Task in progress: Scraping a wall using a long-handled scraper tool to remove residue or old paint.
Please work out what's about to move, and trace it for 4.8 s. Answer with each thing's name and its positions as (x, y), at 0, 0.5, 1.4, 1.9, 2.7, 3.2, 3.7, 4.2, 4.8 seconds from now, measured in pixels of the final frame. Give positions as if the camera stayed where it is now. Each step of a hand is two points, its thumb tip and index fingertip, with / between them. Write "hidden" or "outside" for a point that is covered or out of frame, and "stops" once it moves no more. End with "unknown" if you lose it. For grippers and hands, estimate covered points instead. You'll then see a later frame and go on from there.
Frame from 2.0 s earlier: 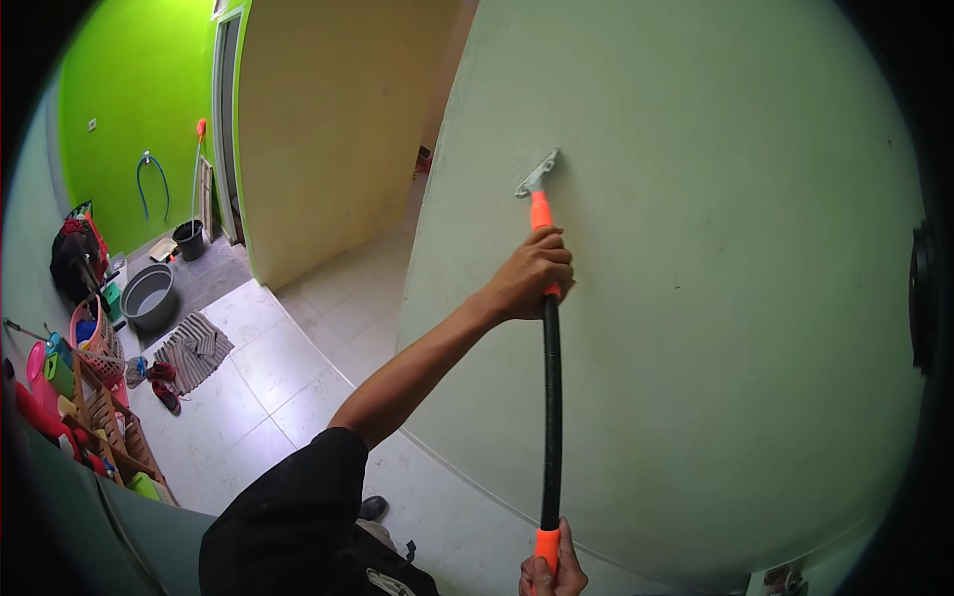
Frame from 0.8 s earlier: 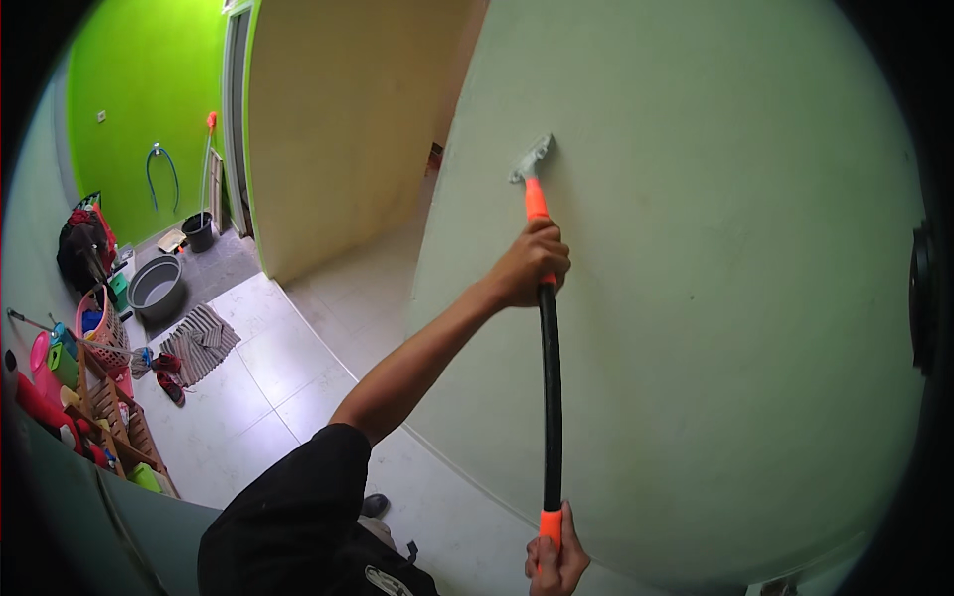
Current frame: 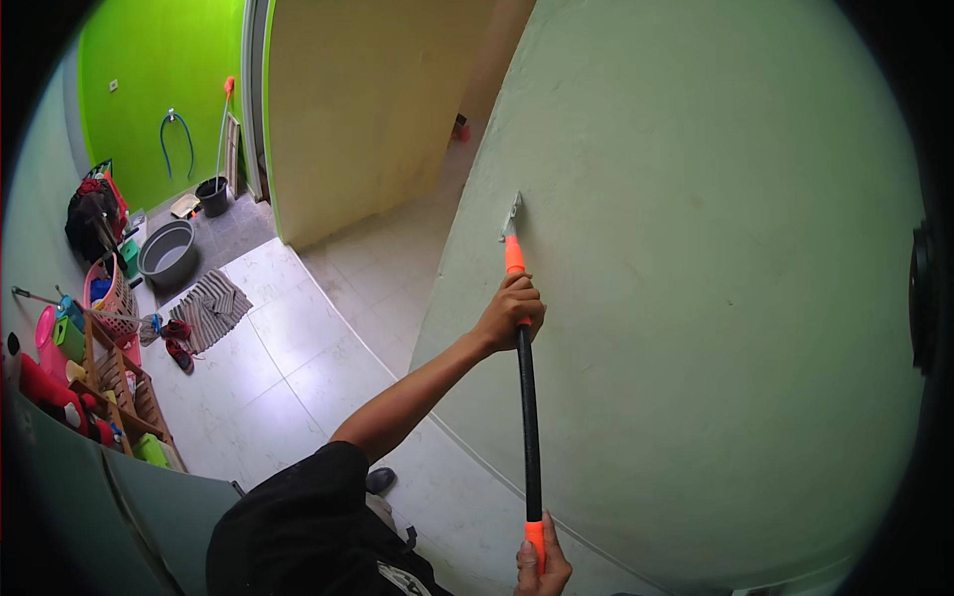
orange and black long-handled scraper: (529, 395) (497, 363) (488, 369) (486, 366) (490, 352) (495, 353) (488, 356) (473, 477) (466, 463)
left hand: (539, 302)/(527, 313) (511, 276)/(496, 287) (495, 289)/(490, 296) (496, 293)/(489, 298) (498, 285)/(491, 290) (499, 280)/(492, 284) (486, 289)/(479, 290) (461, 438)/(456, 437) (450, 422)/(446, 421)
right hand: (526, 540)/(546, 513) (491, 525)/(515, 494) (482, 526)/(504, 493) (485, 525)/(505, 498) (490, 510)/(512, 483) (489, 509)/(515, 478) (501, 514)/(513, 489) (514, 576)/(518, 581) (506, 567)/(513, 580)

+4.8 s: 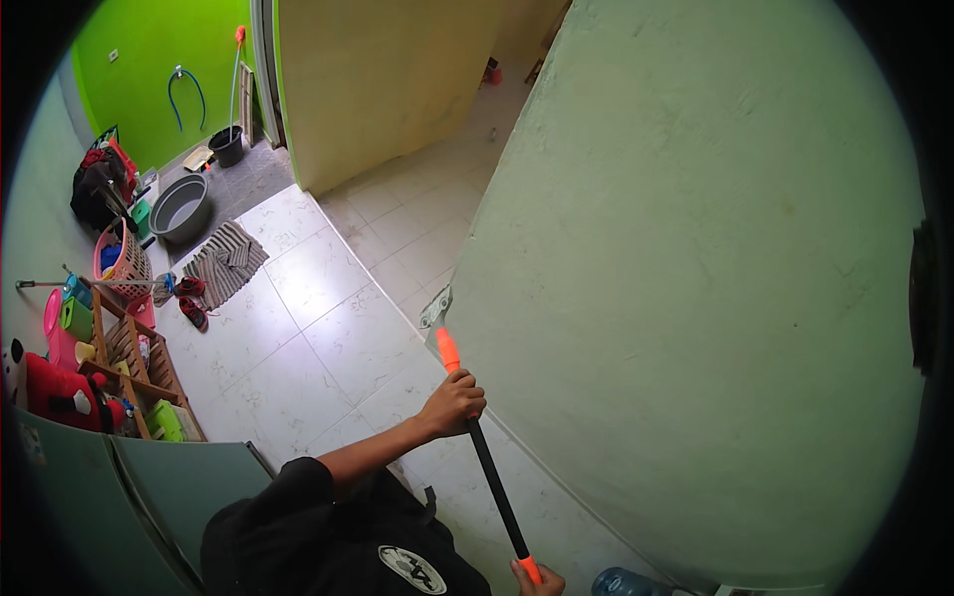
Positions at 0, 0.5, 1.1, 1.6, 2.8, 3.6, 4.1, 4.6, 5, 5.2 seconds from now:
orange and black long-handled scraper: (484, 453) (487, 453) (490, 464) (494, 465) (506, 418) (521, 436) (526, 440) (495, 398) (518, 422) (523, 427)
left hand: (471, 409)/(467, 409) (474, 406)/(470, 406) (475, 416)/(472, 415) (476, 388)/(480, 379) (507, 342)/(518, 359) (526, 366)/(533, 386) (527, 367)/(534, 387) (491, 321)/(499, 343) (513, 347)/(521, 367) (523, 359)/(530, 376)
right hand: (513, 560)/(517, 571) (513, 562)/(519, 574) (512, 569)/(517, 577) (498, 570)/(506, 573) (488, 549)/(486, 559) (505, 555)/(501, 568) (507, 555)/(502, 569) (495, 515)/(496, 528) (512, 535)/(512, 551) (509, 544)/(506, 560)

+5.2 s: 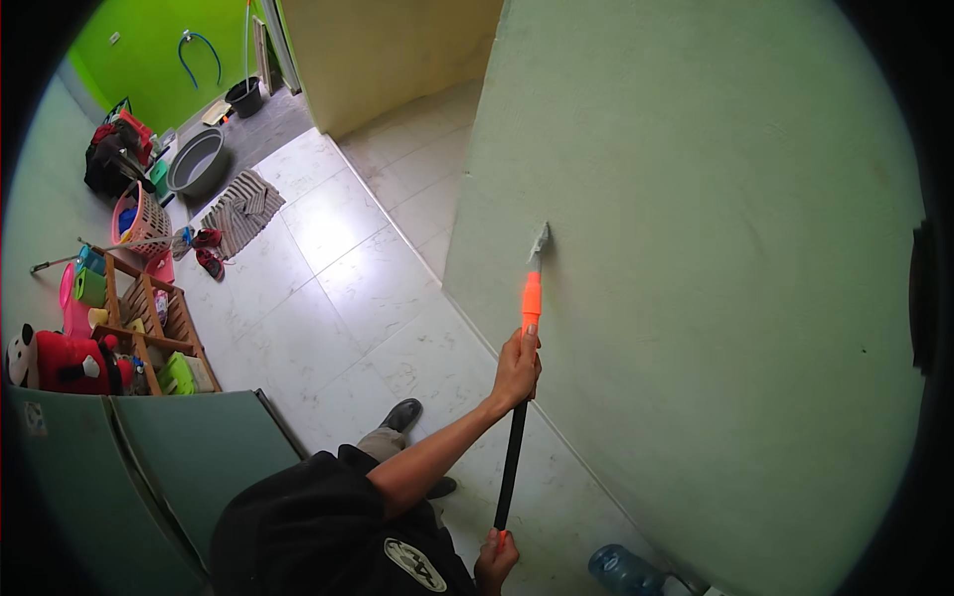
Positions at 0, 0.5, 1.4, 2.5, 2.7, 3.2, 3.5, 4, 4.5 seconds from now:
orange and black long-handled scraper: (522, 404) (471, 345) (511, 384) (492, 402) (486, 401) (497, 414) (505, 420) (500, 429) (473, 397)
left hand: (527, 325)/(535, 346) (469, 255)/(479, 280) (513, 295)/(519, 314) (502, 332)/(508, 353) (500, 334)/(503, 355) (511, 347)/(515, 369) (511, 341)/(520, 365) (506, 319)/(519, 341) (497, 293)/(512, 314)
right hand: (493, 529)/(488, 544) (464, 473)/(465, 488) (477, 501)/(472, 514) (467, 505)/(463, 520) (455, 504)/(453, 521) (466, 516)/(464, 534) (473, 531)/(470, 545) (458, 579)/(489, 552) (415, 530)/(450, 510)

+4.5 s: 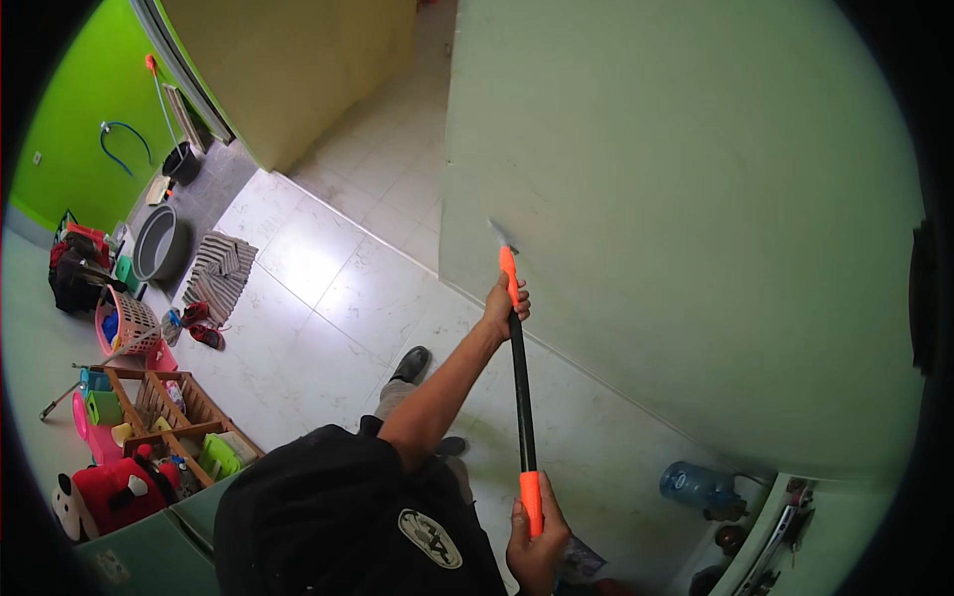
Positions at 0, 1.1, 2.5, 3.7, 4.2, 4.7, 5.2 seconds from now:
orange and black long-handled scraper: (520, 365) (509, 333) (532, 329) (538, 454) (516, 428) (515, 419) (535, 413)
left hand: (502, 264)/(522, 279) (491, 251)/(508, 264) (496, 253)/(511, 266) (531, 236)/(492, 213) (507, 299)/(518, 289) (472, 362)/(479, 349) (502, 387)/(493, 393)
right hand: (520, 502)/(543, 472) (529, 482)/(550, 445) (551, 449)/(563, 418) (502, 493)/(502, 500) (496, 468)/(500, 477) (501, 464)/(506, 468) (532, 458)/(531, 465)

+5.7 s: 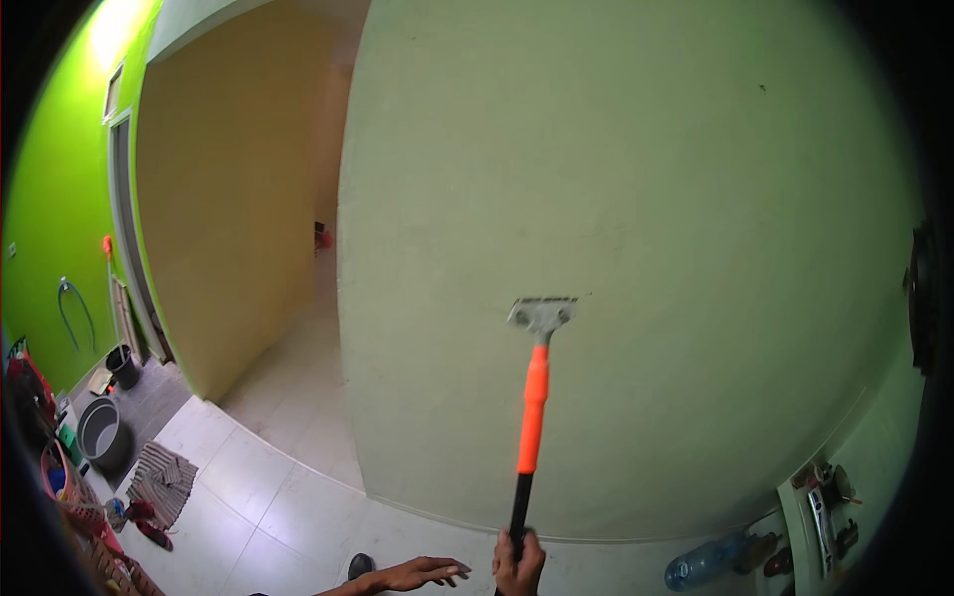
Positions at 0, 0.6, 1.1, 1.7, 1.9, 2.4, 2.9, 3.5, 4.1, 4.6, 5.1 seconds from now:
orange and black long-handled scraper: (523, 484) (480, 333) (358, 224) (387, 140) (388, 140) (389, 124) (373, 104) (388, 83) (369, 168) (392, 98) (394, 108)
left hand: (454, 566)/(464, 568) (422, 536)/(447, 532) (299, 405)/(339, 413) (317, 289)/(368, 287) (317, 286)/(357, 275) (300, 264)/(329, 235) (255, 238)/(297, 212) (232, 216)/(293, 181) (280, 326)/(309, 287) (274, 236)/(316, 204) (298, 253)/(330, 222)
right hand: (502, 532)/(501, 533) (454, 353)/(465, 323) (390, 129)/(406, 135) (417, 33)/(424, 46) (418, 32)/(425, 46) (428, 25)/(457, 7) (427, 13)/(441, 8) (438, 7)/(448, 11) (420, 60)/(451, 37) (431, 11)/(451, 1) (432, 15)/(453, 2)

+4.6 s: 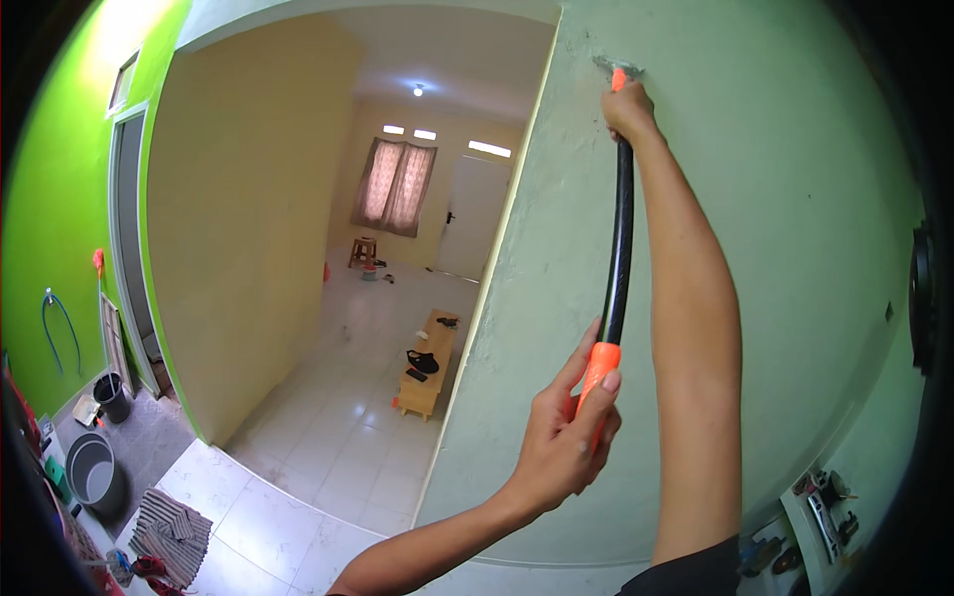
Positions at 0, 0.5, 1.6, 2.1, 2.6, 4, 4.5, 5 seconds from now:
orange and black long-handled scraper: (625, 209) (618, 215) (574, 337) (581, 313) (600, 291) (627, 266) (647, 243) (633, 228)
left hand: (616, 374)/(595, 323) (597, 378)/(580, 334) (535, 481)/(531, 448) (541, 469)/(536, 431) (565, 461)/(558, 418) (627, 434)/(603, 385) (644, 426)/(618, 374) (630, 410)/(608, 354)
right hand: (608, 97)/(616, 88) (609, 103)/(621, 91) (583, 210)/(609, 181) (592, 188)/(615, 160) (594, 178)/(619, 154) (614, 144)/(626, 127) (621, 139)/(630, 110) (614, 126)/(626, 110)

